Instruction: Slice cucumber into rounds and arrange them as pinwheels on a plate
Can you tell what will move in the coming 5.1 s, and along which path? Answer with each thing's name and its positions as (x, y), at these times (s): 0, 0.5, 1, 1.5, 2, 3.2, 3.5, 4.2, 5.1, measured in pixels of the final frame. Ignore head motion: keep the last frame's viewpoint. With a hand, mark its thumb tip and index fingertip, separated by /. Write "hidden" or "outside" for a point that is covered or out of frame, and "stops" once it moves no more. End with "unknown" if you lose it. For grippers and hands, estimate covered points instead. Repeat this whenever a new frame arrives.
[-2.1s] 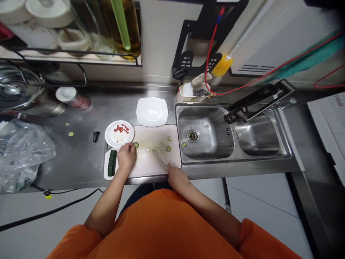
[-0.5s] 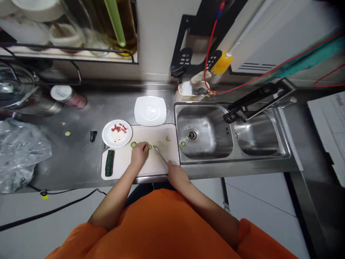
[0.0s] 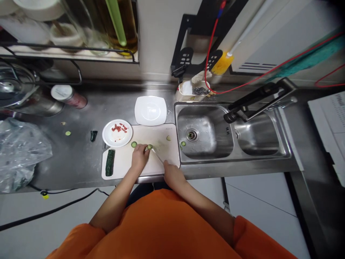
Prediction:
black-handled cleaver: (161, 160) (160, 160) (160, 161) (163, 163) (163, 163) (172, 139) (172, 137) (173, 154) (173, 154)
square white plate: (151, 111) (151, 111) (151, 111) (151, 111) (151, 111) (151, 111) (151, 111) (151, 113) (153, 138)
cucumber slice: (150, 147) (150, 147) (150, 147) (147, 146) (134, 144) stops
left hand: (149, 148)/(149, 146) (149, 148)/(148, 146) (148, 148)/(148, 145) (145, 146)/(144, 147) (132, 145)/(132, 144) (133, 135)/(132, 132) (139, 124)/(137, 123) (141, 124)/(137, 124) (142, 151)/(140, 151)
right hand: (169, 170)/(165, 165) (169, 170)/(164, 165) (168, 170)/(163, 166) (175, 176)/(169, 171) (176, 174)/(169, 169) (171, 154)/(170, 143) (171, 147)/(170, 143) (169, 117)/(166, 117) (170, 141)/(171, 140)

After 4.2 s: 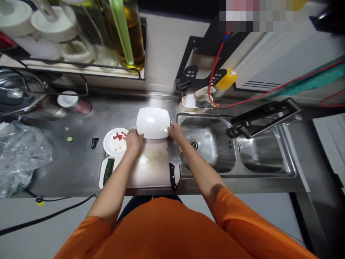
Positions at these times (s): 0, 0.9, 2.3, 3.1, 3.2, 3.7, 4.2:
square white plate: (153, 123) (153, 149) stops
cucumber slice: (134, 154) (134, 154) (137, 158) (153, 150) (154, 149) (154, 139) (154, 135)
left hand: (142, 134)/(138, 133) (142, 161)/(139, 161) (135, 158)/(135, 157) (154, 145)/(152, 149) (153, 146)/(152, 146) (151, 137)/(152, 136) (152, 134)/(154, 133)
right hand: (170, 128)/(168, 128) (171, 153)/(171, 151) (148, 160)/(145, 157) (155, 149)/(154, 150) (156, 148)/(154, 150) (157, 138)/(155, 141) (158, 136)/(156, 137)

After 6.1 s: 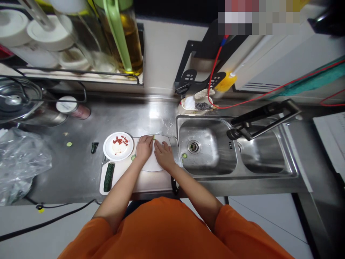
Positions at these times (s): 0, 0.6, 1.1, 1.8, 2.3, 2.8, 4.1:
cucumber slice: (133, 157) (133, 157) (133, 158) (144, 158) (154, 152) (154, 138) (153, 137)
left hand: (152, 140)/(154, 136) (130, 162)/(129, 157) (132, 161)/(132, 158) (144, 159)/(141, 157) (152, 153)/(153, 152) (152, 141)/(152, 140) (152, 140)/(151, 138)
right hand: (156, 151)/(154, 143) (157, 159)/(155, 153) (156, 163)/(154, 156) (146, 156)/(146, 156) (155, 151)/(154, 152) (157, 138)/(156, 139) (157, 136)/(156, 137)

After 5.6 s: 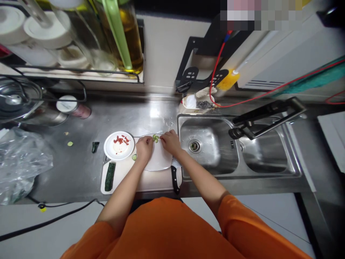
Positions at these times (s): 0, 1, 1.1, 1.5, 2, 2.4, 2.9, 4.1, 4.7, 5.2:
left hand: (150, 139)/(152, 139) (150, 142)/(155, 136) (152, 141)/(156, 135) (153, 141)/(156, 135) (154, 140)/(156, 135) (153, 140)/(156, 135) (141, 146)/(143, 140) (131, 160)/(132, 158) (130, 161)/(129, 161) (137, 160)/(135, 160)
right hand: (162, 138)/(160, 139) (158, 147)/(155, 138) (158, 147)/(155, 138) (158, 147)/(155, 138) (158, 147)/(155, 138) (157, 147)/(155, 138) (158, 152)/(157, 143) (152, 167)/(151, 165) (150, 164)/(149, 161) (142, 157)/(140, 158)

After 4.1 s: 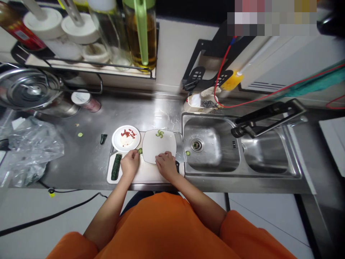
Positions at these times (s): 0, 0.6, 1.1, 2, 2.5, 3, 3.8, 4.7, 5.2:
cucumber slice: (140, 150) (137, 152) (144, 151) (157, 149) (168, 146) (170, 147) stops
left hand: (137, 153)/(137, 152) (136, 153)/(135, 154) (143, 152)/(141, 153) (156, 147)/(155, 148) (167, 147)/(167, 146) (168, 146)/(168, 147) (169, 149)/(170, 149) (169, 151)/(171, 147) (165, 150)/(167, 146)
right hand: (157, 161)/(156, 159) (155, 157)/(153, 155) (147, 150)/(145, 152) (159, 147)/(158, 148) (170, 145)/(169, 146) (173, 144)/(171, 145) (174, 149)/(173, 147) (175, 153)/(173, 144) (174, 153)/(173, 144)

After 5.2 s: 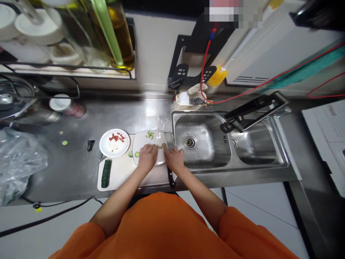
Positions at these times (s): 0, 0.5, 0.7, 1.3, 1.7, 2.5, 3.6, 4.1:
cucumber slice: (137, 154) (137, 153) (138, 153) (154, 155) (156, 154) (162, 148) stops
left hand: (156, 151)/(158, 146) (137, 154)/(137, 152) (138, 154)/(139, 154) (153, 155)/(150, 150) (157, 155)/(155, 154) (161, 148)/(160, 145) (160, 144)/(161, 143) (160, 144)/(160, 142)
right hand: (166, 153)/(164, 144) (156, 159)/(154, 152) (154, 159)/(152, 154) (157, 152)/(157, 153) (158, 153)/(158, 152) (164, 149)/(163, 151) (166, 147)/(166, 148) (165, 146)/(165, 147)

